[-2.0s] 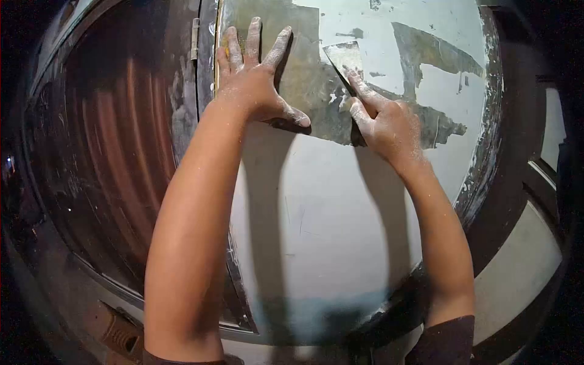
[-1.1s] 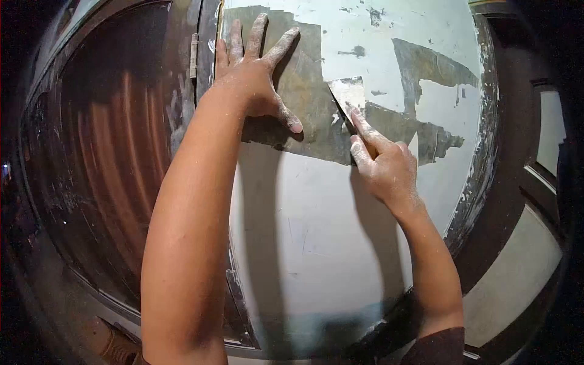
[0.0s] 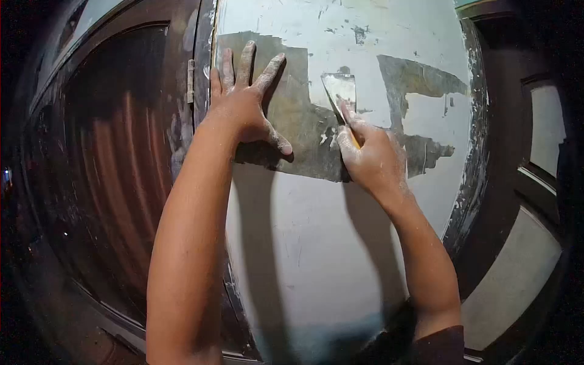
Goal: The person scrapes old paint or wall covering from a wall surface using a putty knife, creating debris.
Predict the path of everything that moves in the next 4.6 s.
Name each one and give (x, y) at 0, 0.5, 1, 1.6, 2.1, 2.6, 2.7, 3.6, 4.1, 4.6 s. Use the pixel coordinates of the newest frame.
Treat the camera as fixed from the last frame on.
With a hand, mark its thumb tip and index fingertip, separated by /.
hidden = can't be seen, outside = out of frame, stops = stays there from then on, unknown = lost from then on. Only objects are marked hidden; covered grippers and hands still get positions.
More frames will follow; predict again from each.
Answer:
metal putty knife with yellow handle: (341, 97) (359, 85) (371, 78) (328, 116) (318, 110) (328, 104) (326, 111) (325, 116) (326, 117) (330, 106)
left hand: (279, 153)/(279, 60) (282, 155)/(279, 58) (282, 152)/(282, 65) (339, 121)/(340, 128) (310, 138)/(313, 111) (317, 147)/(328, 106) (317, 157)/(326, 117) (318, 167)/(324, 122) (318, 164)/(325, 123) (325, 152)/(328, 112)
right hand: (344, 132)/(343, 117) (362, 114)/(360, 100) (378, 110)/(372, 99) (345, 174)/(339, 152) (395, 121)/(400, 89) (396, 122)/(400, 92) (396, 123)/(399, 93) (393, 111)/(393, 82) (396, 111)/(397, 85) (404, 110)/(398, 86)

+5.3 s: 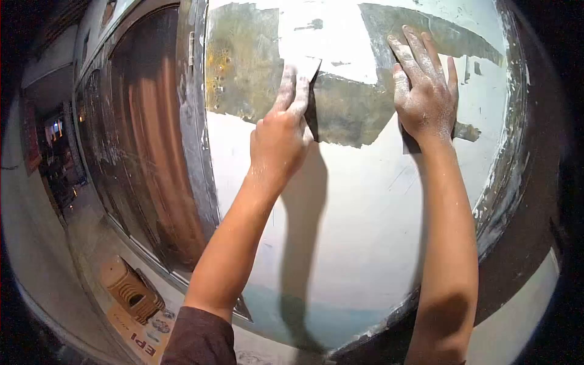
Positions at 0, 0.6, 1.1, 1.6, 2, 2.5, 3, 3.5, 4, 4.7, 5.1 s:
metal putty knife with yellow handle: (302, 73) (307, 52) (314, 42) (320, 39) (322, 26) (331, 21) (330, 33) (334, 24) (335, 16) (336, 10) (338, 23)
left hand: (292, 121)/(303, 78) (300, 92)/(309, 57) (303, 89)/(313, 58) (312, 81)/(320, 49) (312, 76)/(315, 63) (322, 67)/(326, 42) (325, 75)/(329, 44) (329, 65)/(330, 40) (336, 57)/(329, 52) (329, 50)/(329, 43) (331, 72)/(333, 50)

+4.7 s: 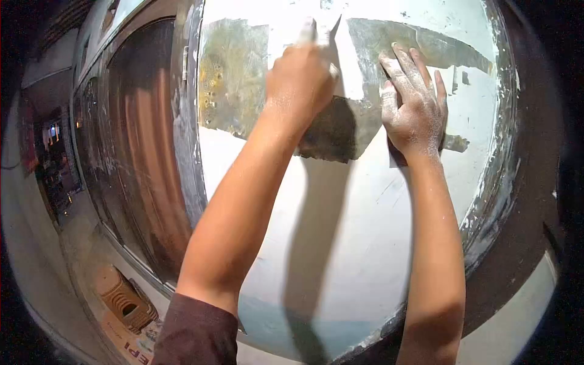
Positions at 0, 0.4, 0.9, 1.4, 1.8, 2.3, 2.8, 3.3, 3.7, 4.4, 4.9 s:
metal putty knife with yellow handle: (324, 26) (326, 39) (328, 64) (330, 79) (331, 91) (333, 94) (332, 86) (332, 63) (335, 79) (337, 104) (333, 95)
left hand: (316, 66)/(317, 59) (318, 89)/(321, 66) (323, 114)/(327, 92) (331, 128)/(333, 92) (331, 140)/(334, 103) (332, 146)/(336, 108) (332, 139)/(335, 110) (332, 122)/(331, 91) (334, 128)/(338, 92) (335, 152)/(340, 114) (331, 145)/(334, 104)
right hand: (394, 84)/(384, 57) (393, 84)/(383, 57) (392, 82)/(384, 57) (382, 91)/(383, 54) (388, 96)/(390, 61) (394, 95)/(387, 65) (395, 94)/(388, 65) (397, 94)/(386, 64) (396, 98)/(390, 67) (400, 97)/(390, 67) (393, 93)/(398, 61)

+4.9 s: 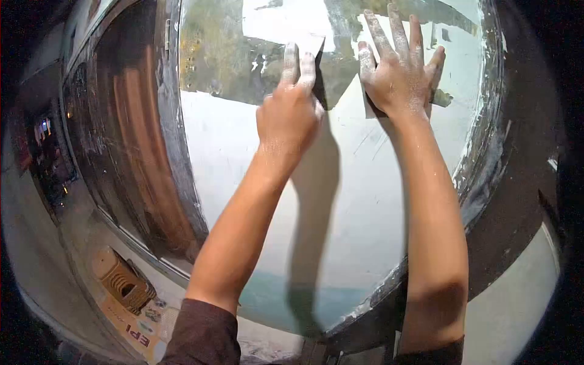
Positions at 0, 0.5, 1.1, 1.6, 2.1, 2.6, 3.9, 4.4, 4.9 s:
metal putty knife with yellow handle: (306, 50) (309, 35) (311, 50) (309, 48) (297, 43) (289, 26) (301, 8) (303, 1) outside
left hand: (305, 98)/(308, 58) (308, 79)/(312, 46) (314, 101)/(316, 60) (313, 98)/(313, 73) (292, 93)/(297, 51) (286, 66)/(292, 34) (302, 53)/(302, 38) (305, 51)/(302, 42) (303, 41)/(303, 20)
right hand: (368, 47)/(373, 17) (358, 71)/(370, 23) (362, 66)/(371, 24) (367, 64)/(374, 26) (372, 64)/(378, 27) (372, 64)/(377, 27) (373, 63)/(379, 30) (375, 65)/(380, 32) (377, 66)/(382, 33)

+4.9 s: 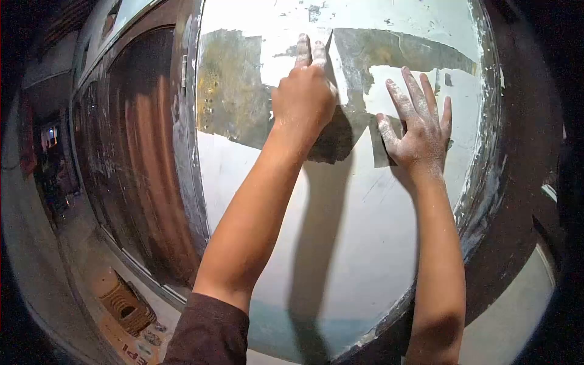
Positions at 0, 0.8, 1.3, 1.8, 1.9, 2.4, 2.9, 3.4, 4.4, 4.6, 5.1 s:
metal putty knife with yellow handle: (317, 40) (314, 30) (317, 23) (320, 22) (318, 35) (325, 34) (333, 25) (336, 18) (341, 28) (349, 22) (355, 18)
left hand: (318, 91)/(317, 69) (310, 67)/(311, 57) (318, 62)/(313, 57) (318, 61)/(316, 58) (317, 76)/(315, 73) (325, 77)/(321, 73) (335, 69)/(333, 63) (335, 66)/(332, 53) (327, 58)/(335, 51) (328, 55)/(337, 47) (335, 53)/(341, 45)
right hand: (385, 116)/(390, 83) (386, 116)/(391, 83) (386, 116)/(390, 84) (386, 116)/(390, 84) (387, 115)/(391, 84) (388, 116)/(392, 84) (388, 116)/(394, 84) (413, 118)/(432, 75) (416, 117)/(433, 79) stops

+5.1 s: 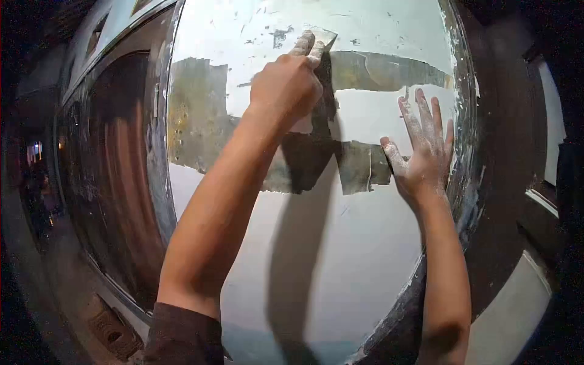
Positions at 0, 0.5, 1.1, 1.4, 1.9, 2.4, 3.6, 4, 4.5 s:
metal putty knife with yellow handle: (320, 41) (323, 47) (318, 30) (305, 32) (272, 25) (268, 27) (248, 95) (246, 108) (239, 112)
left hand: (300, 80)/(306, 70) (310, 87)/(306, 84) (314, 71)/(308, 70) (303, 70)/(298, 69) (277, 60)/(273, 60) (268, 55)/(265, 57) (242, 135)/(248, 100) (239, 151)/(247, 121) (234, 155)/(241, 120)
right hand: (388, 139)/(403, 98) (388, 140)/(402, 100) (388, 140)/(401, 100) (390, 139)/(402, 100) (392, 139)/(403, 101) (391, 140)/(403, 102) (391, 138)/(402, 102) (394, 137)/(403, 101) (385, 141)/(386, 100)

